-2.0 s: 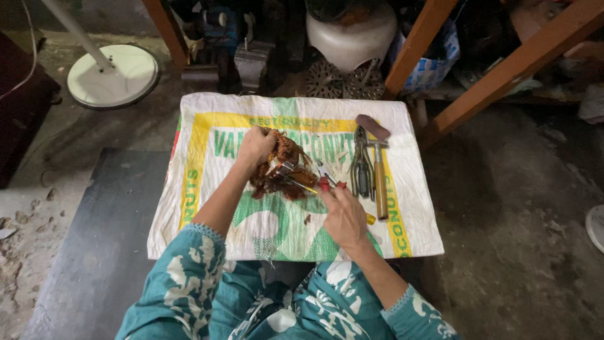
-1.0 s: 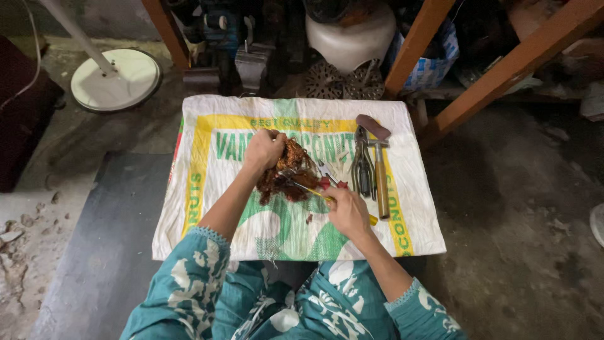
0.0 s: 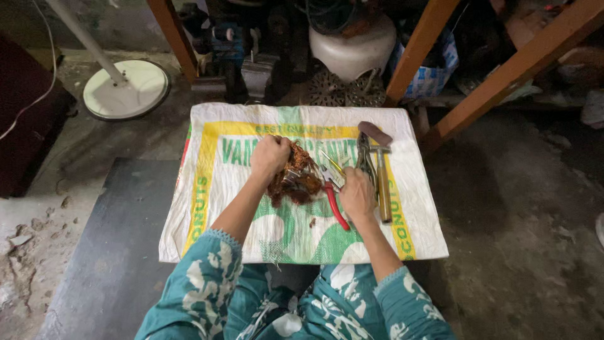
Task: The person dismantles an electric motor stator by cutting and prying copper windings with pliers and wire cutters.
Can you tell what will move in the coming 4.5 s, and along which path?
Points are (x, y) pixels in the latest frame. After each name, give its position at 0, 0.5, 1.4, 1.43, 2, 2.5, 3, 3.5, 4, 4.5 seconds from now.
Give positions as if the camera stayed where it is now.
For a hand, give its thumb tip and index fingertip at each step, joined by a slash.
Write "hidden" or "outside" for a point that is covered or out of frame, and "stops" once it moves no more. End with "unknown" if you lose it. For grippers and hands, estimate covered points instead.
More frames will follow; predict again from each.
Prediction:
red-handled wire cutters: (335, 194) (333, 188) (332, 197) (333, 198) (340, 195) (338, 187) (337, 178) (343, 179) (341, 179) (334, 186)
right hand: (351, 181)/(347, 169) (320, 201)/(332, 184) (326, 215)/(340, 199) (327, 215)/(340, 201) (337, 210)/(335, 193) (329, 183)/(342, 173) (329, 174)/(328, 170) (342, 173)/(338, 164) (341, 173)/(335, 167) (329, 181)/(328, 171)

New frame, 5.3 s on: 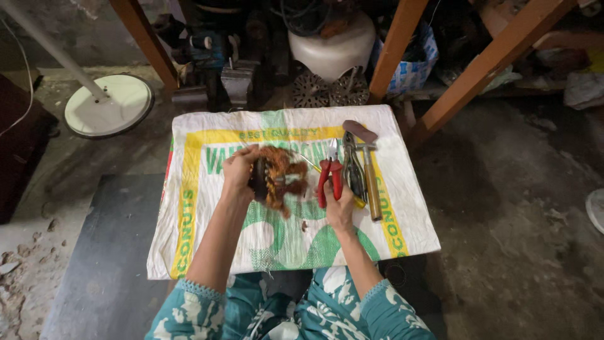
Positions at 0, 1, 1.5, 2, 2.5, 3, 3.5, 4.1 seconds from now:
motor stator with copper windings: (272, 176) (292, 183) (290, 180) (287, 162) stops
red-handled wire cutters: (330, 174) (324, 175) (329, 173) (331, 170) (307, 199) (312, 187) (307, 181) (304, 178)
left hand: (255, 152)/(257, 147) (297, 190)/(298, 150) (305, 204)/(275, 129) (299, 145)/(276, 130) (296, 139)/(266, 133) (294, 136)/(264, 131) (291, 133)/(260, 130) (291, 133)/(259, 132)
right hand: (328, 183)/(326, 177) (320, 183)/(320, 177) (326, 182)/(321, 177) (324, 186)/(332, 181) (322, 219)/(321, 210) (324, 199)/(329, 191) (316, 191)/(326, 184) (317, 188)/(326, 181)

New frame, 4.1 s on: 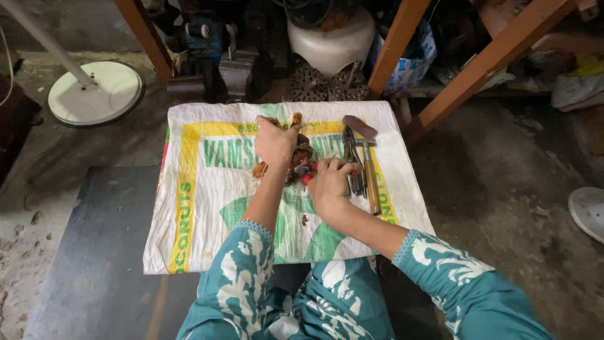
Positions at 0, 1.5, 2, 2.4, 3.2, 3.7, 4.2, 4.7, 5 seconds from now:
red-handled wire cutters: (311, 174) (317, 188) (314, 187) (317, 182) (315, 183) (313, 183) (313, 183) (313, 187) (318, 186)
right hand: (324, 184)/(332, 178) (331, 203)/(334, 199) (332, 205)/(329, 197) (332, 204)/(334, 189) (328, 204)/(331, 193) (324, 201)/(328, 197) (327, 203)/(330, 198) (327, 206)/(328, 199) (333, 207)/(334, 205)

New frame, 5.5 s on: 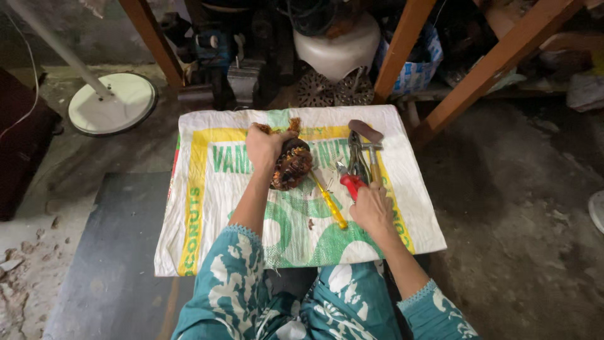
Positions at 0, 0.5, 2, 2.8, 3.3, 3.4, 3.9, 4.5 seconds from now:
red-handled wire cutters: (352, 184) (353, 184) (309, 186) (309, 187) (312, 195) (312, 195) (315, 199) (317, 196)
right hand: (357, 205)/(362, 198) (357, 208)/(363, 200) (320, 199)/(326, 196) (321, 200)/(325, 201) (325, 210)/(328, 208) (323, 210)/(327, 207) (329, 218)/(329, 212) (334, 220)/(333, 211)

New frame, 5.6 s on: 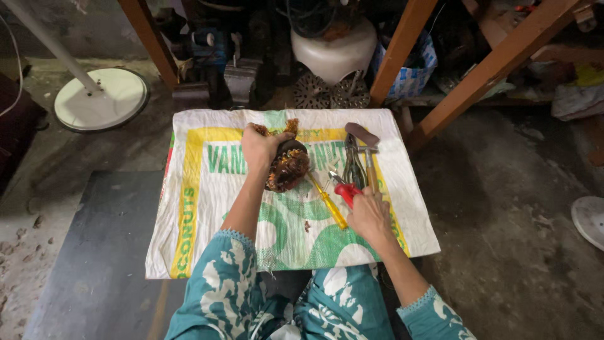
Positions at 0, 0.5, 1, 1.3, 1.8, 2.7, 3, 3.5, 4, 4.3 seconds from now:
red-handled wire cutters: (345, 192) (331, 203) (329, 198) (328, 200) (324, 186) (331, 183) stops
left hand: (290, 134)/(261, 133) (292, 135)/(260, 136) (291, 133)/(261, 131) (291, 134)/(259, 132) (292, 134)/(260, 133) (294, 130)/(265, 126) (299, 126)/(272, 122) (297, 117)/(255, 111) (291, 137)/(264, 119) (287, 174)/(277, 157)
right hand: (353, 211)/(357, 203) (341, 222)/(345, 223) (338, 222)/(341, 215) (338, 220)/(341, 212) (330, 203)/(334, 199) (327, 204)/(336, 194) stops

